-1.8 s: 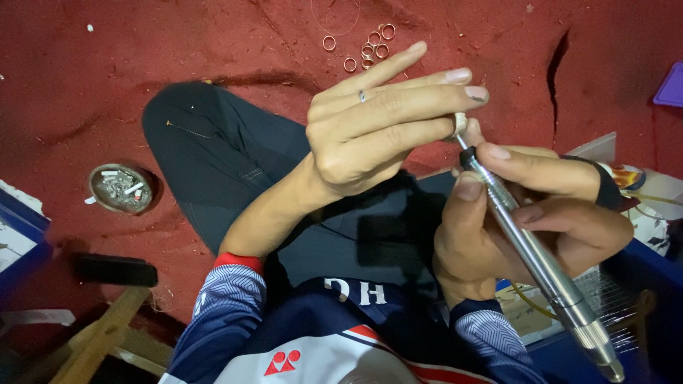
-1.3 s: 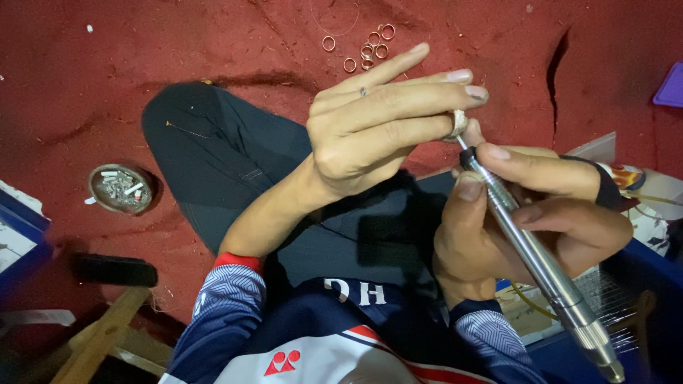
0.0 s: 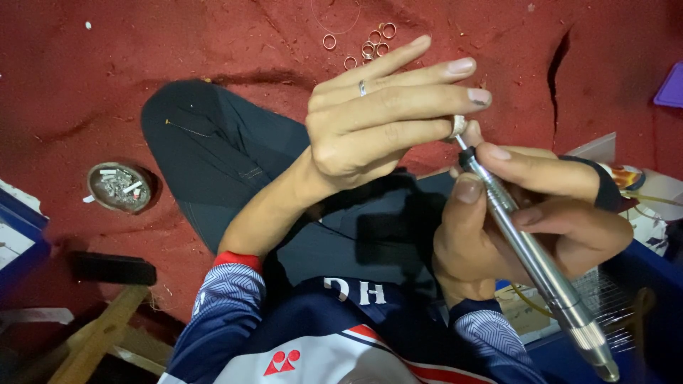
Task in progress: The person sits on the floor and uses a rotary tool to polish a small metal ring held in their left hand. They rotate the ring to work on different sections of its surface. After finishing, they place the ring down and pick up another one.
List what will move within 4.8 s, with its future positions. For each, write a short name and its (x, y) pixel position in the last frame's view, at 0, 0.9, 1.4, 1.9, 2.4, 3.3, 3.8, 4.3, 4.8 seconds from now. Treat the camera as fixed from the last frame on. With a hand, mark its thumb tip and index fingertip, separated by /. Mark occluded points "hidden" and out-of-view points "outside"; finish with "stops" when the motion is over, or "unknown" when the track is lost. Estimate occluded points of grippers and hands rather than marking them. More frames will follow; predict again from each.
left hand: (429, 139)/(464, 124) (442, 135)/(460, 120) (453, 131)/(456, 122) (428, 139)/(465, 123) (441, 133)/(460, 128) (438, 124)/(456, 131) stops
right hand: (472, 172)/(533, 207) (478, 173)/(536, 207) (482, 168)/(537, 208) (486, 164)/(535, 206) (487, 164)/(545, 199) (480, 166)/(542, 200) (480, 172)/(543, 199) (480, 164)/(542, 197) (481, 167)/(543, 195)

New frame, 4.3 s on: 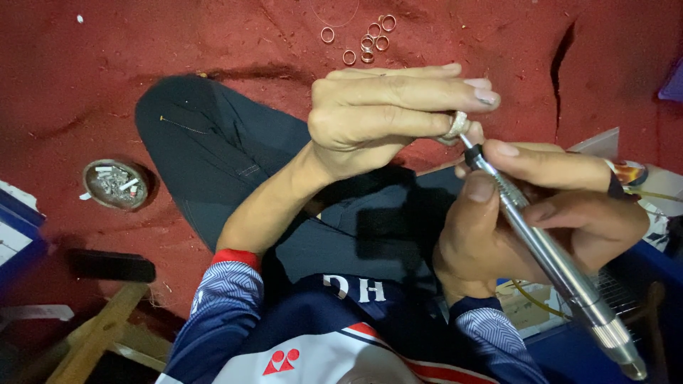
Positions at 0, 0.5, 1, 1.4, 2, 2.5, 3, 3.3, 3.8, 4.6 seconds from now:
wide silver ring: (457, 125) (457, 123) (458, 122) (458, 121) (458, 120) (458, 119) (459, 117) (460, 116) stops

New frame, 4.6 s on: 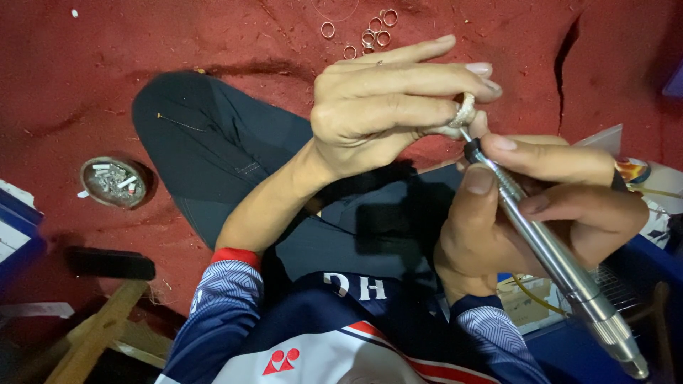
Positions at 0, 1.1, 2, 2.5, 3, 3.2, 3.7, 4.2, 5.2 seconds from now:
left hand: (448, 126)/(456, 121) (446, 121)/(460, 119) (441, 126)/(460, 116) (444, 124)/(464, 115) (445, 124)/(468, 113) (440, 124)/(468, 112) (441, 121)/(467, 108) (458, 120)/(469, 105) (446, 121)/(465, 113)

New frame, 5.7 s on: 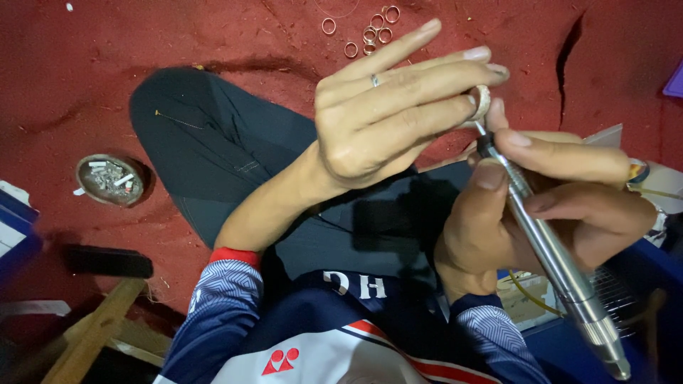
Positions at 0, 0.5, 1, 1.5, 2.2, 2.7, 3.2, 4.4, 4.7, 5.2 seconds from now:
wide silver ring: (481, 103) (482, 105) (479, 111) (475, 115) (479, 109) (476, 106) (476, 106) (473, 113) (467, 117) (463, 112)
silver rotary tool handpiece: (549, 250) (550, 249) (547, 253) (550, 258) (641, 202) (575, 255) (545, 249) (543, 246) (560, 241) (555, 244)
left hand: (450, 118)/(474, 107) (447, 125)/(475, 104) (459, 124)/(471, 112) (454, 128)/(474, 112) (486, 144)/(487, 109) (469, 136)/(474, 115) (471, 135)/(476, 107) (462, 125)/(473, 115) (466, 134)/(471, 121) (449, 116)/(468, 114)
right hand: (501, 145)/(539, 192) (502, 146)/(546, 191) (501, 151)/(541, 197) (489, 169)/(547, 197) (582, 136)/(642, 149) (540, 145)/(609, 161) (488, 130)/(539, 139) (487, 159)/(569, 200) (505, 152)/(581, 192) (487, 163)/(571, 194)

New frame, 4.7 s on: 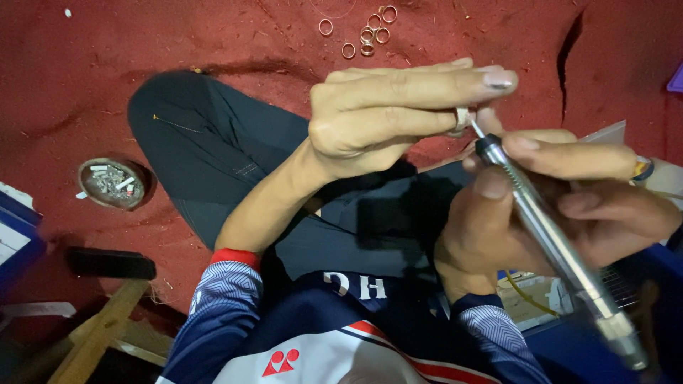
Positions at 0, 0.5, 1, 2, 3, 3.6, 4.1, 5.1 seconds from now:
wide silver ring: (461, 119) (457, 114) (461, 113) (465, 107) (460, 101) (461, 104) (466, 100) (471, 101)
silver rotary tool handpiece: (554, 244) (549, 247) (548, 245) (547, 242) (648, 212) (606, 224) (547, 244) (547, 241)
left hand: (460, 137)/(466, 123) (443, 118)/(462, 116) (460, 123)/(466, 120) (461, 119)/(466, 112) (455, 123)/(465, 105) (467, 135)/(471, 108) (458, 120)/(466, 96) (461, 127)/(465, 102)
right hand: (498, 156)/(576, 195) (480, 167)/(566, 196) (475, 163)/(564, 193) (480, 166)/(549, 192) (598, 159)/(653, 133) (535, 136)/(673, 186) (491, 130)/(561, 160) (487, 137)/(558, 181)

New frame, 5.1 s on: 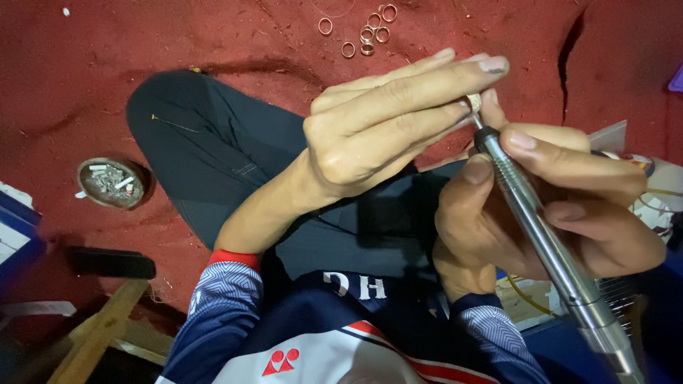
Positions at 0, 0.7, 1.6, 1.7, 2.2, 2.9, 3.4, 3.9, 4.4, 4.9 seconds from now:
silver rotary tool handpiece: (550, 245) (548, 250) (600, 242) (600, 242) (591, 246) (588, 243) (568, 248) (570, 252) (603, 250) (574, 251)
left hand: (464, 130)/(467, 105) (464, 131)/(471, 103) (469, 118)/(476, 107) (472, 118)/(478, 105) (479, 119)/(480, 107) (475, 126)/(486, 104) (454, 117)/(471, 110) (459, 115)/(474, 118) (471, 116)/(473, 100) (466, 125)/(474, 111)
right hand: (490, 140)/(561, 185) (495, 141)/(549, 167) (520, 157)/(615, 185) (522, 154)/(604, 186) (520, 155)/(599, 199) (513, 139)/(589, 199) (494, 144)/(562, 191) (489, 155)/(571, 195) (538, 162)/(599, 206) (498, 142)/(563, 196)

